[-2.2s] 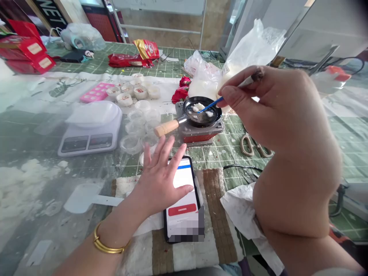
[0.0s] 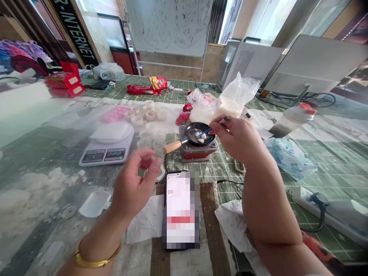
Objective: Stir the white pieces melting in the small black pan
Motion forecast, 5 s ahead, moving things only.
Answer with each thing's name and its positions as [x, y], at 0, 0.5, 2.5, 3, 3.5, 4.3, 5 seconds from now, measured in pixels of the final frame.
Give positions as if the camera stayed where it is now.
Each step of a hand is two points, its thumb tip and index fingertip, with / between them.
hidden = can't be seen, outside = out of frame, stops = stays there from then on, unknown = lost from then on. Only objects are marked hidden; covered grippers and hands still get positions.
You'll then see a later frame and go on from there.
blue stirring stick: [213, 127] [219, 127] [281, 107] [264, 108] [222, 121] [209, 120] [220, 123]
black smartphone: [180, 210] [181, 210] hidden hidden hidden [278, 145] [278, 145]
left hand: [160, 163]/[155, 154] [187, 200]/[172, 173] unknown
right hand: [214, 123]/[211, 129] [218, 122]/[214, 128] [299, 105]/[283, 106] [274, 103]/[264, 108] [222, 119]/[218, 124] [211, 120]/[207, 124] [223, 117]/[218, 126]

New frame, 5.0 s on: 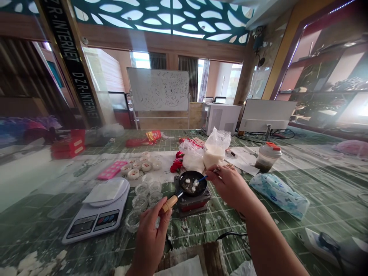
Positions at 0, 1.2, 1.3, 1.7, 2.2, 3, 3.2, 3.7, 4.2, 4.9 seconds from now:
blue stirring stick: [207, 176] [206, 176] [205, 177] [201, 178] [198, 182] [201, 176] [200, 177] [199, 173] [203, 176] [203, 176]
left hand: [170, 211]/[166, 199] [168, 211]/[165, 200] [168, 211]/[165, 200] [169, 211]/[165, 200] [168, 211]/[164, 201] [166, 210]/[162, 200] [164, 209]/[160, 200] stops
right hand: [208, 172]/[206, 178] [207, 172]/[206, 178] [205, 173]/[204, 180] [204, 175]/[204, 181] [201, 177]/[200, 183] [202, 173]/[200, 177] [202, 174]/[201, 180] [202, 171]/[200, 174] [204, 172]/[202, 178] [205, 172]/[204, 179]

